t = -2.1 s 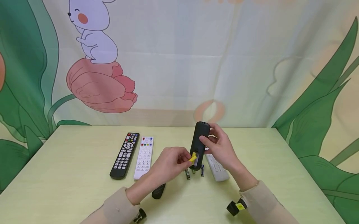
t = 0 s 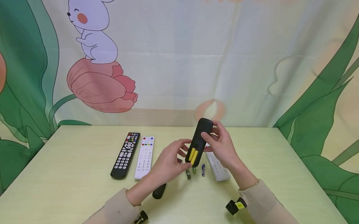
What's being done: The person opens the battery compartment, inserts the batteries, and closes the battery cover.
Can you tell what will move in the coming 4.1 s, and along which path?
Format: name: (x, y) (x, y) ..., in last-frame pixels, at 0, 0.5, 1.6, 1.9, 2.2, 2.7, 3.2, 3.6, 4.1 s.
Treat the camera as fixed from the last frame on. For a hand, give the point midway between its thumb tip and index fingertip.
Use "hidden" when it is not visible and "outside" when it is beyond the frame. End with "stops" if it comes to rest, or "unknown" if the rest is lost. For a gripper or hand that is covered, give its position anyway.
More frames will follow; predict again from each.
left hand: (187, 148) (188, 149) (186, 150) (186, 151) (186, 152) (184, 157) (176, 163) (166, 170) (162, 175)

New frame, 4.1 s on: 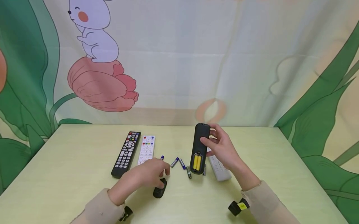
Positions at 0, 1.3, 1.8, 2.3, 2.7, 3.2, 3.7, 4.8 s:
black battery cover: (160, 189) (163, 188) (169, 182) (178, 174) (187, 168) (190, 167) stops
left hand: (163, 174) (166, 175) (171, 171) (178, 164) (184, 159) (186, 157) stops

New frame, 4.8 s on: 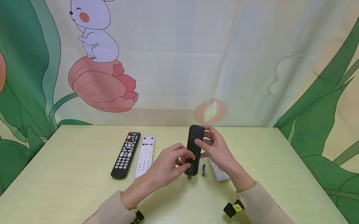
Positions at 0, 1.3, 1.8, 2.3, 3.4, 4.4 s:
rounded black remote: (194, 151) (193, 151) (192, 151) (192, 150) (193, 148) (191, 144)
black battery cover: (191, 167) (190, 166) (189, 167) (189, 166) (190, 164) (188, 158)
left hand: (187, 157) (184, 149) (184, 147) (184, 145) (184, 146) (186, 143)

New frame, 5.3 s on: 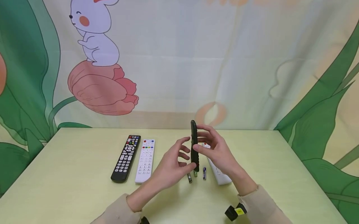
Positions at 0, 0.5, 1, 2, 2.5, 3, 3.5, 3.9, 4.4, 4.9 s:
rounded black remote: (195, 147) (205, 149) (218, 149) (235, 157) stops
left hand: (188, 146) (186, 155) (185, 161) (181, 167) (180, 168) stops
right hand: (189, 134) (195, 134) (205, 135) (219, 143) (220, 144) (220, 144) (208, 144) (202, 148) (202, 148) (202, 144)

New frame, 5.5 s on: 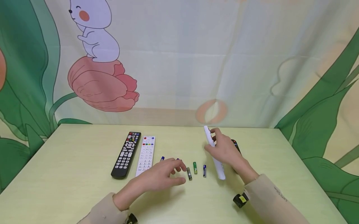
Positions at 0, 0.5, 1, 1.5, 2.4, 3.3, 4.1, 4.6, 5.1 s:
white remote: (214, 153) (214, 151) (208, 152) (202, 152) (197, 150) (195, 151) (197, 150) (197, 149) (198, 148)
white battery cover: hidden hidden (206, 165) (200, 165) (195, 165) (192, 164) (191, 163) (190, 161) (188, 160)
left hand: (181, 168) (182, 169) (183, 167) (186, 159) (188, 155) (189, 155) (189, 155) (187, 154) (184, 152)
right hand: (202, 135) (202, 132) (200, 133) (196, 132) (192, 130) (190, 130) (191, 129) (191, 128) (194, 128)

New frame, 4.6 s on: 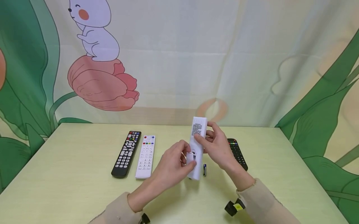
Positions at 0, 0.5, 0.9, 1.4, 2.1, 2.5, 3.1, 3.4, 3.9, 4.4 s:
white remote: (197, 148) (199, 147) (200, 146) (203, 145) (205, 144) stops
white battery cover: (190, 161) (188, 159) (183, 162) (181, 174) (178, 182) (178, 183) (176, 186) (175, 187) (175, 187) hidden
left hand: (187, 153) (184, 152) (181, 155) (178, 168) (174, 175) (173, 178) (183, 170) (184, 167) (183, 170) (186, 174)
right hand: (191, 127) (194, 127) (196, 127) (199, 126) stops

